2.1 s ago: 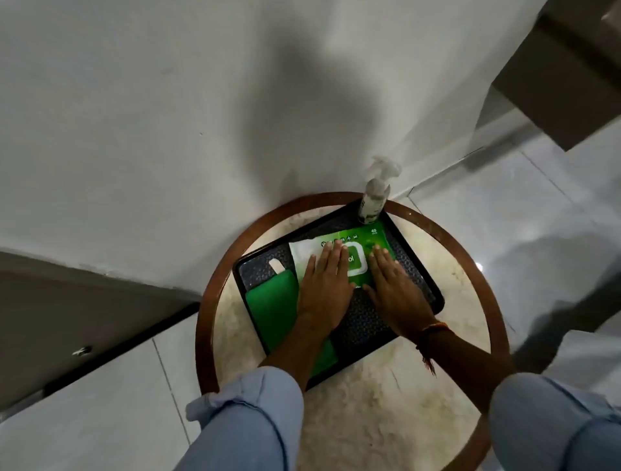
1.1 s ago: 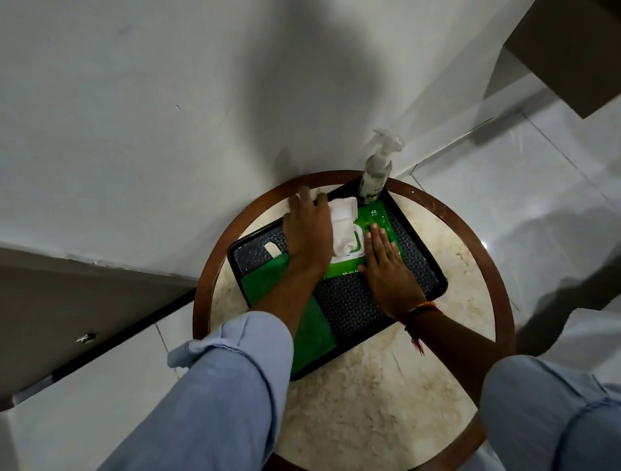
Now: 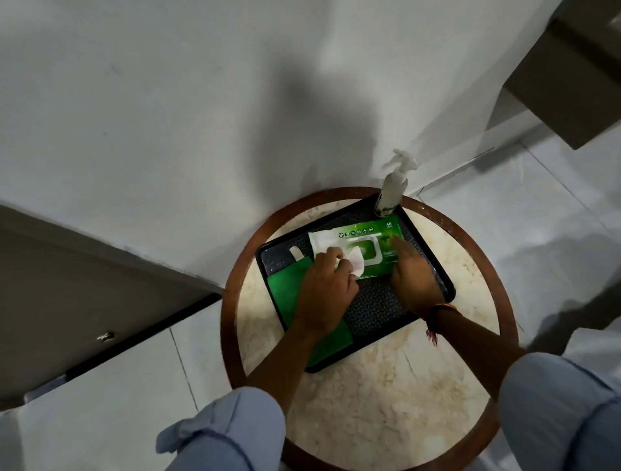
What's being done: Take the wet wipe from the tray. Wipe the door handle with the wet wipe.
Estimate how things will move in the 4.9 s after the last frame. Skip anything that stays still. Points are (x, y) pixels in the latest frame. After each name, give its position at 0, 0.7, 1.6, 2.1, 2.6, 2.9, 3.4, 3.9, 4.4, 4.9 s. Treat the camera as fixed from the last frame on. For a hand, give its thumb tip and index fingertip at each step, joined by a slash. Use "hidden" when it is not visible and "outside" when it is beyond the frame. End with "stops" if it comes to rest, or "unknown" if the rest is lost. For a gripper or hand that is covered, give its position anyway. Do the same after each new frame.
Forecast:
white wet wipe: (353, 260) outside hidden hidden hidden hidden hidden hidden hidden hidden
left hand: (352, 275)/(348, 271) outside unknown
right hand: (395, 265)/(392, 239) outside unknown

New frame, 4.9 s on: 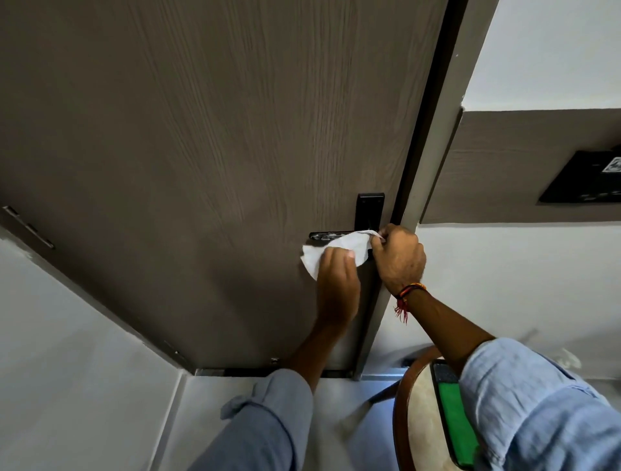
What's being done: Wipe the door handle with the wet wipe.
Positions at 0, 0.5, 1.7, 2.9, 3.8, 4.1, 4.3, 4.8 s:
white wet wipe: (338, 249) (361, 250) (339, 234) (353, 234) (321, 231) (314, 235) (338, 238) (359, 234)
left hand: (346, 251)/(351, 260) (376, 282)/(369, 252) (389, 256)/(354, 230) (375, 264)/(366, 236) (346, 254)/(323, 230) (346, 255)/(314, 232) (378, 259)/(345, 234) (375, 265)/(368, 238)
right hand: (375, 233)/(382, 237) (374, 230)/(383, 234) (408, 185)/(435, 147) (406, 186)/(434, 152) stops

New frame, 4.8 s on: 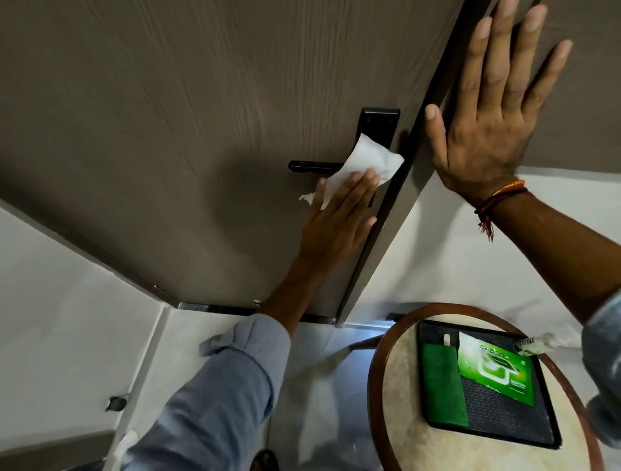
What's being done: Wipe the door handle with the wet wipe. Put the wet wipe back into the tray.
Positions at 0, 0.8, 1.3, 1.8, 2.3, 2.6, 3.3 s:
white wet wipe: (357, 169) (344, 155) (350, 166) (366, 213) (434, 276) (502, 283) (499, 396)
left hand: (372, 212)/(368, 175) (378, 202)/(357, 161) (346, 193)/(339, 153) (340, 200)/(348, 199) (429, 256)/(432, 223) (489, 274)/(481, 274) (485, 387)/(480, 383)
right hand: (434, 100)/(494, 33) (431, 116)/(480, 39) (365, 179)/(357, 192) (398, 204)/(392, 203) (482, 256)/(484, 245) (507, 299)/(512, 294) (513, 406)/(515, 407)

